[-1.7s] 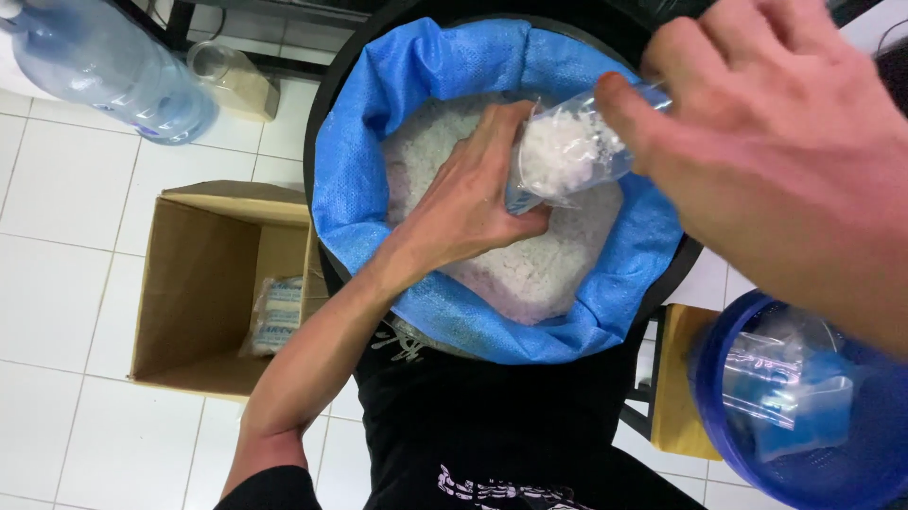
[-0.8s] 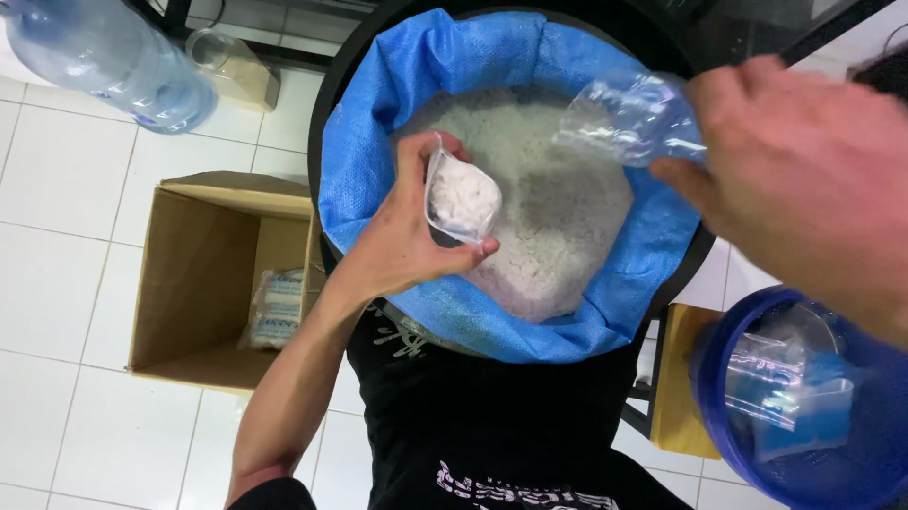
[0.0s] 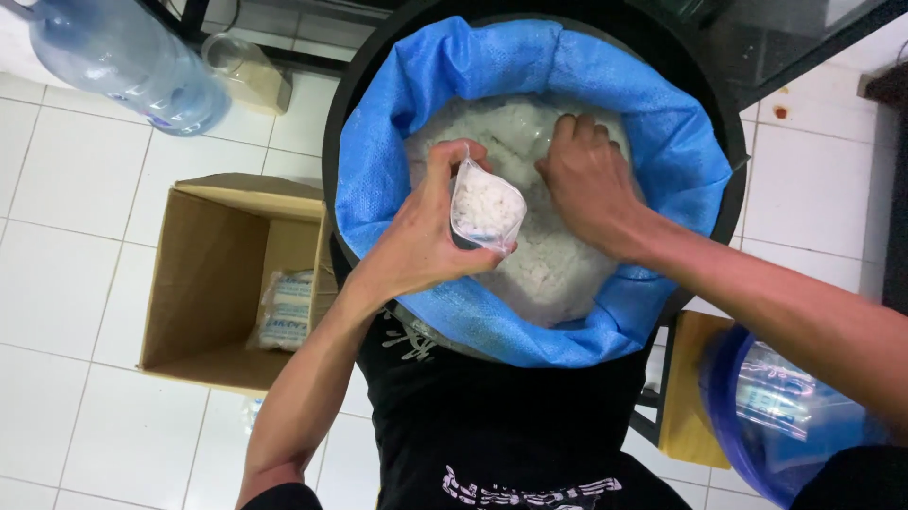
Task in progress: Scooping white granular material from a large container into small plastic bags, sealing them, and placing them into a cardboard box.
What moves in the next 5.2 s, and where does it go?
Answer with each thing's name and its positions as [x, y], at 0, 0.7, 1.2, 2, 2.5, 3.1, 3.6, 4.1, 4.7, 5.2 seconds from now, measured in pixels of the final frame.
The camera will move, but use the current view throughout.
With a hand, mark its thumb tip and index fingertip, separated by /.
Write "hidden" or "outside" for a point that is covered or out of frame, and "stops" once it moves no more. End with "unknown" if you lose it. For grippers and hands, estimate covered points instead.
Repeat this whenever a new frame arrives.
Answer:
clear cut-bottle scoop with white cap: [546, 135] [688, 143] [669, 157] [648, 154] [656, 155] [731, 142] [704, 139] [683, 137] [703, 136] [725, 132]
small zip bag with blue print: [487, 208] [545, 181] [550, 178] [558, 177] [557, 171] [540, 179] [494, 165] [534, 191] [539, 173] [547, 175]
left hand: [506, 250]/[480, 161] [552, 223]/[540, 136] [561, 220]/[553, 131] [568, 221]/[559, 137] [568, 218]/[556, 135] [542, 223]/[532, 140] [523, 203]/[486, 127] [544, 220]/[516, 163] [561, 199]/[531, 130] [567, 216]/[539, 138]
right hand: [541, 165]/[563, 139] [703, 209]/[732, 145] [704, 199]/[719, 106] [689, 188]/[688, 97] [701, 197]/[718, 100] [742, 199]/[783, 118] [712, 195]/[751, 129] [692, 187]/[724, 131] [710, 183]/[742, 127] [733, 188]/[776, 104]

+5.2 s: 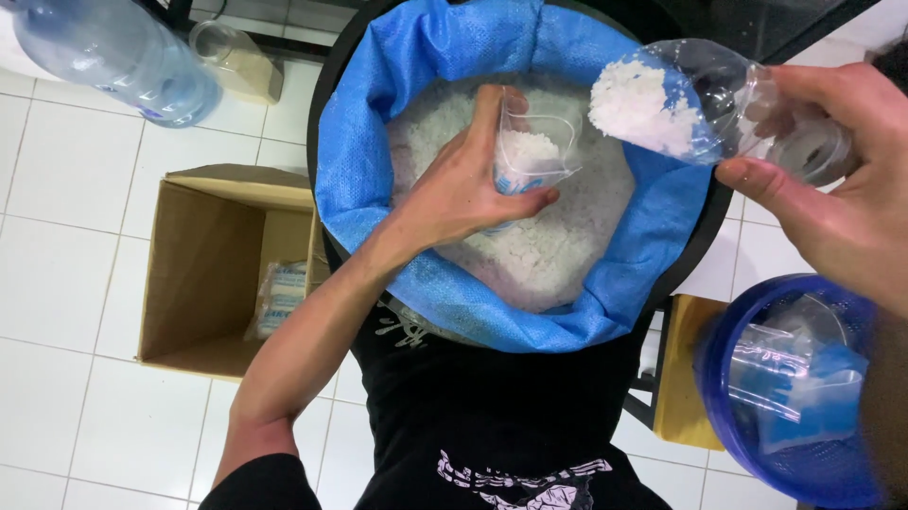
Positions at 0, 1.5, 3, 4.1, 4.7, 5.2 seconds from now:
clear cut-bottle scoop with white cap: [712, 106] [646, 95] hidden hidden [586, 128] [586, 128]
small zip bag with blue print: [531, 156] [529, 161] [517, 163] [541, 148] [525, 188] [525, 198]
left hand: [551, 197]/[521, 118] [550, 206]/[520, 124] [479, 128]/[488, 134] [525, 236]/[514, 158] [531, 181]/[536, 132] [532, 178]/[539, 153]
right hand: [721, 165]/[764, 76] [684, 125]/[683, 33] [569, 155]/[561, 125] [615, 113]/[584, 126] [575, 162]/[567, 169] [553, 172]/[552, 157]

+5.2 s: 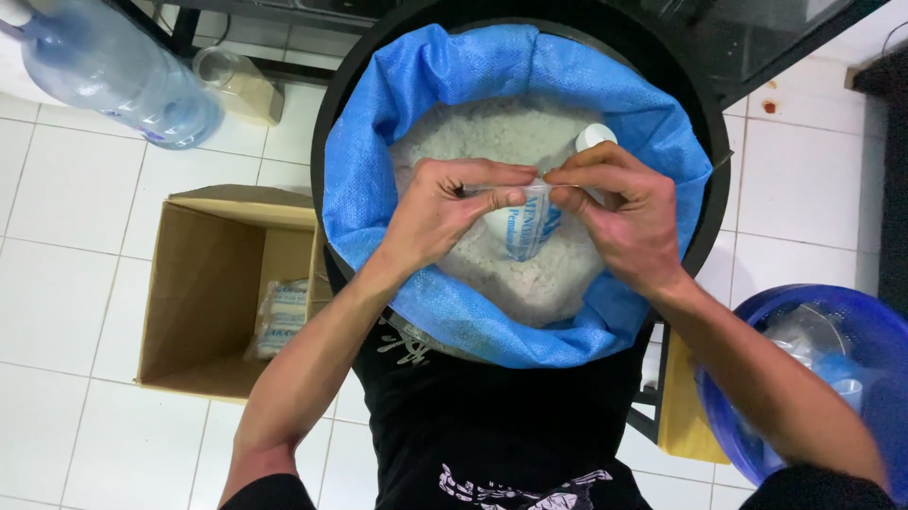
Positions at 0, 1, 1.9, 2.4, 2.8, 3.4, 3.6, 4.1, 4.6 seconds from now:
left hand: [529, 197]/[535, 172] [531, 162]/[538, 166] [539, 172]/[541, 171] [519, 169]/[520, 173] [512, 160]/[513, 168] [546, 186]/[547, 183] [536, 179]/[537, 177] [518, 172]/[508, 176] [546, 183]/[526, 194]
right hand: [549, 190]/[547, 176] [555, 176]/[549, 185] [534, 174]/[541, 185] [562, 176]/[559, 185] [580, 169]/[582, 186] [550, 181]/[555, 184] [568, 181]/[571, 185] [592, 180]/[595, 188] [571, 199]/[576, 200]

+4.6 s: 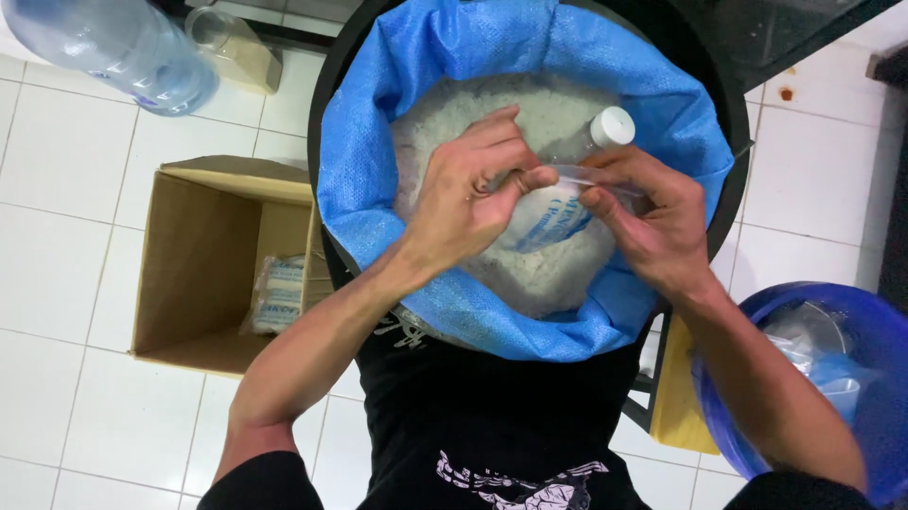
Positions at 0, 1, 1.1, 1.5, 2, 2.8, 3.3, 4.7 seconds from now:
small zip bag with blue print: [546, 210] [557, 166] [555, 157] [496, 127] outside [289, 292] [282, 298] [204, 393]
left hand: [558, 170]/[536, 181] [547, 243]/[556, 136] [555, 244]/[561, 146] [513, 233]/[525, 132] [38, 232]/[32, 177] [299, 284]/[301, 293] [302, 293]/[287, 304] [518, 149]/[518, 142]
right hand: [582, 188]/[587, 189] [613, 129]/[621, 120] [637, 109]/[647, 118] [692, 62]/[696, 56] unknown

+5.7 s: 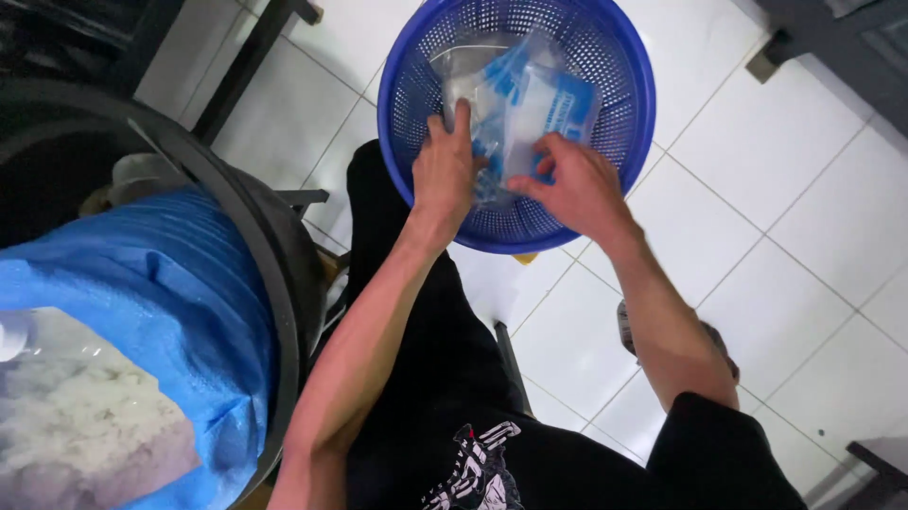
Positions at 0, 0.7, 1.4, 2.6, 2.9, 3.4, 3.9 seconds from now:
small zip bag with blue print: [522, 120] [521, 117] [540, 156] [540, 134] [543, 134] [511, 146] [498, 159]
left hand: [485, 163]/[460, 105] [512, 150]/[501, 144] [538, 152]/[543, 159] [535, 174]/[528, 177] [539, 178]/[531, 177] [523, 188]/[517, 188] [498, 174]/[488, 192]
right hand: [513, 184]/[535, 154] [536, 157]/[552, 169] [532, 174]/[544, 145] [539, 175]/[533, 176] [547, 173]/[541, 180] [530, 183]/[528, 187] [539, 178]/[540, 187]

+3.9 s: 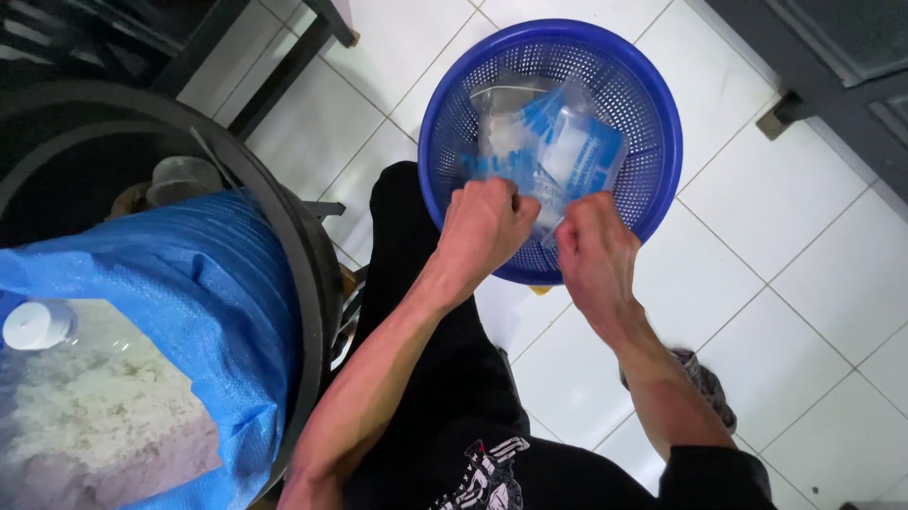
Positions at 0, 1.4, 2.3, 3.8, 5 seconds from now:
small zip bag with blue print: [528, 191] [550, 199] [534, 179] outside [19, 467]
left hand: [527, 206]/[514, 221] [511, 220]/[512, 207] [443, 135]/[440, 122] [95, 472]/outside [137, 432]/outside
right hand: [566, 212]/[567, 221] [571, 226]/[604, 170] [641, 208]/[655, 220] outside/[21, 502] [36, 506]/[13, 491]

